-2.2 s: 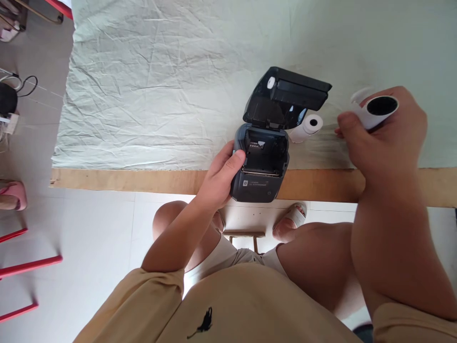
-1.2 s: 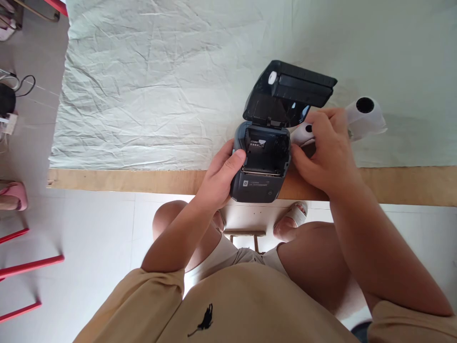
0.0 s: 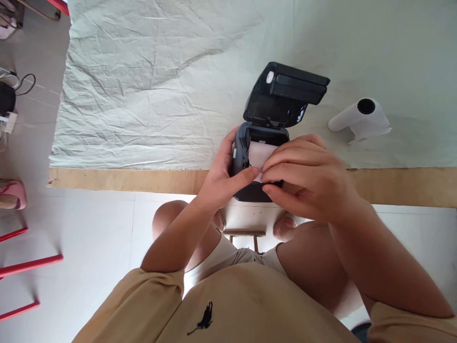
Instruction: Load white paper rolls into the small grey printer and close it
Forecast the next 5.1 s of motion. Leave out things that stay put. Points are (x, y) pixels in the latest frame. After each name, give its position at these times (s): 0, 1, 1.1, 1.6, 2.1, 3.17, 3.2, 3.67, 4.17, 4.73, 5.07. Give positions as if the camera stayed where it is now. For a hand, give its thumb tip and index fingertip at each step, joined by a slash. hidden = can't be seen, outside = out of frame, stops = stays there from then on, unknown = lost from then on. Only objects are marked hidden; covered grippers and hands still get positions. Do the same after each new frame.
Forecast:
white paper roll with narrow core: (262, 156) (264, 183) (264, 183) (263, 181) (266, 183) (268, 154) (269, 154) (271, 162) (325, 122) (309, 129) (309, 129)
left hand: (259, 167)/(250, 130) (256, 167)/(255, 138) (254, 167)/(255, 138) (257, 167)/(257, 141) (240, 145)/(260, 136) (233, 136)/(260, 146) (235, 137)/(260, 146) (254, 148)/(261, 154) (245, 139)/(256, 146) stops
right hand: (261, 177)/(271, 189) (269, 165)/(267, 129) (266, 167)/(267, 130) (262, 167)/(266, 126) (262, 167)/(271, 126) (313, 124)/(328, 137) (309, 125)/(325, 138) (268, 170)/(262, 158) (295, 129)/(305, 126) (330, 123)/(368, 83) (331, 127)/(345, 97)

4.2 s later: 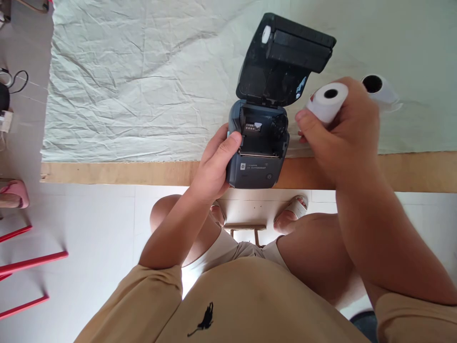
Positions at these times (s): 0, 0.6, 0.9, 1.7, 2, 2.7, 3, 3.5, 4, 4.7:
white paper roll with wide black core: (376, 92) (376, 92) (359, 95) (279, 130) (261, 129) (259, 143) (263, 148) (260, 164) stops
white paper roll with narrow core: (326, 103) (308, 112) stops
left hand: (238, 122)/(252, 132) (236, 122)/(251, 131) (235, 123)/(251, 132) (251, 137)/(252, 132) (253, 141)/(254, 135) (256, 154)/(245, 113) (257, 166)/(246, 113) (254, 158)/(241, 116) (251, 144)/(247, 128) (217, 114)/(244, 128)
right hand: (293, 113)/(304, 110) (330, 107)/(373, 58) (332, 113)/(348, 79) (281, 137)/(264, 120) (276, 130)/(261, 134) (285, 141)/(276, 152) (315, 119)/(328, 82) (265, 139)/(311, 163) (259, 144)/(311, 160) (261, 156)/(307, 165)

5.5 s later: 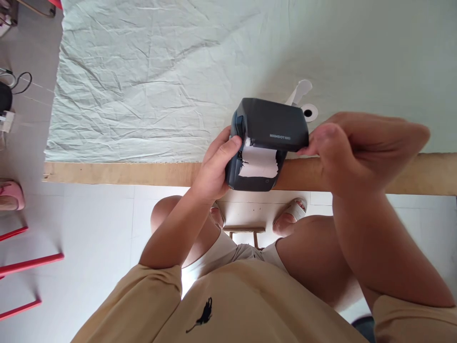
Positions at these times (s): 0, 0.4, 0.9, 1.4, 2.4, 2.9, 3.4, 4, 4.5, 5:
white paper roll with wide black core: (259, 156) (260, 142) (266, 151) (401, 79) (325, 120) stops
white paper roll with narrow core: (308, 112) (308, 112) (308, 112) (308, 112) (301, 119) (302, 126) (303, 130) (301, 136) (300, 140) (295, 134)
left hand: (240, 126)/(250, 139) (239, 123)/(248, 135) (250, 131)/(254, 148) (242, 125)/(251, 142) (242, 127)/(250, 141) (244, 128)/(252, 137) (240, 124)/(251, 140) (244, 131)/(251, 139) (241, 128)/(253, 139) (236, 123)/(253, 138)
right hand: (308, 120)/(320, 167) (319, 119)/(298, 106) (273, 155)/(268, 149) (374, 80)/(379, 82) (306, 122)/(291, 115) (298, 139)/(291, 119) (292, 144)/(292, 115) (290, 148)/(285, 124) (292, 153)/(279, 125) (286, 150)/(275, 125)

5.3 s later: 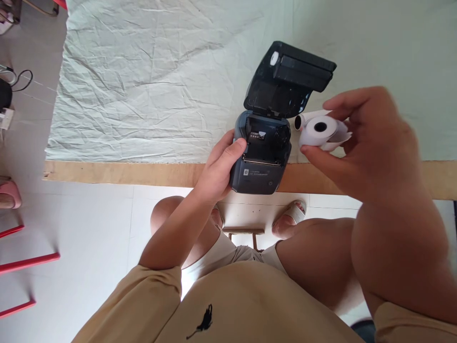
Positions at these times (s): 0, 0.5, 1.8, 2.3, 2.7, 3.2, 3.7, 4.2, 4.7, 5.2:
white paper roll with narrow core: (321, 132) (273, 137) (263, 173) (262, 172) (266, 172) (264, 169) (270, 155) (298, 154) (391, 109) (380, 108)
left hand: (242, 130)/(253, 143) (254, 136)/(256, 139) (263, 178)/(244, 116) (252, 153)/(252, 128) (231, 121)/(252, 135) (238, 120)/(250, 146) (259, 139)/(262, 147) (255, 133)/(259, 141) (252, 128)/(255, 139) (253, 129)/(256, 139)
right hand: (301, 146)/(306, 119) (286, 139)/(272, 144) (282, 156)/(283, 118) (263, 158)/(271, 115) (267, 161)/(277, 111) (274, 157)/(296, 126) (290, 145)/(278, 145) (305, 158)/(299, 140) (351, 120)/(369, 102) (324, 140)/(301, 110)

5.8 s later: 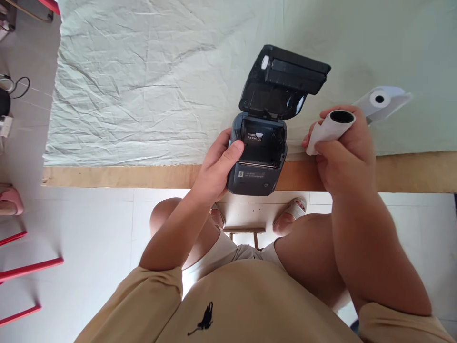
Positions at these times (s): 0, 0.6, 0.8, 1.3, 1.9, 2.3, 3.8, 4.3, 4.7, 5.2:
white paper roll with wide black core: (330, 130) (305, 131) (307, 132) (328, 129) (259, 151) (262, 154) (258, 169) (251, 171) (260, 156) (262, 153)
left hand: (243, 129)/(250, 139) (242, 129)/(249, 140) (243, 130)/(250, 140) (244, 132)/(250, 140) (245, 143)/(252, 138) (261, 167)/(246, 125) (230, 129)/(251, 128) (229, 120)/(234, 156) (242, 136)/(253, 141) (246, 145)/(255, 150)
right hand: (305, 141)/(313, 121) (297, 143)/(292, 118) (296, 141)/(296, 119) (310, 146)/(333, 106) (259, 160)/(253, 165) (292, 160)/(287, 142) (272, 159)/(277, 110) (258, 170)/(276, 112) (299, 142)/(314, 124) (281, 143)/(267, 148)

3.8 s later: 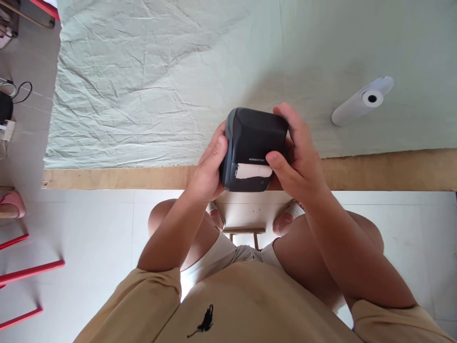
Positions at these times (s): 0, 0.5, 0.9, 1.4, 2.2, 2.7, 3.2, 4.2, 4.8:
white paper roll with wide black core: (253, 170) (247, 171) (255, 156) (258, 153) (306, 134) (332, 119) (307, 124) (304, 128) (304, 128)
white paper roll with narrow core: (358, 106) (358, 106) (358, 106) (358, 106) (358, 106) (358, 106) (358, 106) (348, 105) (346, 111)
left hand: (224, 130)/(247, 129) (223, 121)/(230, 156) (236, 137)/(248, 142) (240, 146)/(251, 150) (241, 137)/(246, 147) (240, 138)/(248, 144) (238, 137)/(246, 146) (242, 140)/(246, 145) (242, 140)/(247, 144)
right hand: (266, 159)/(271, 110) (254, 170)/(269, 112) (291, 142)/(305, 124) (276, 143)/(262, 149) (310, 140)/(301, 115) (311, 118)/(315, 116) (292, 135)/(300, 112) (333, 124)/(346, 90) (326, 127)/(344, 88)

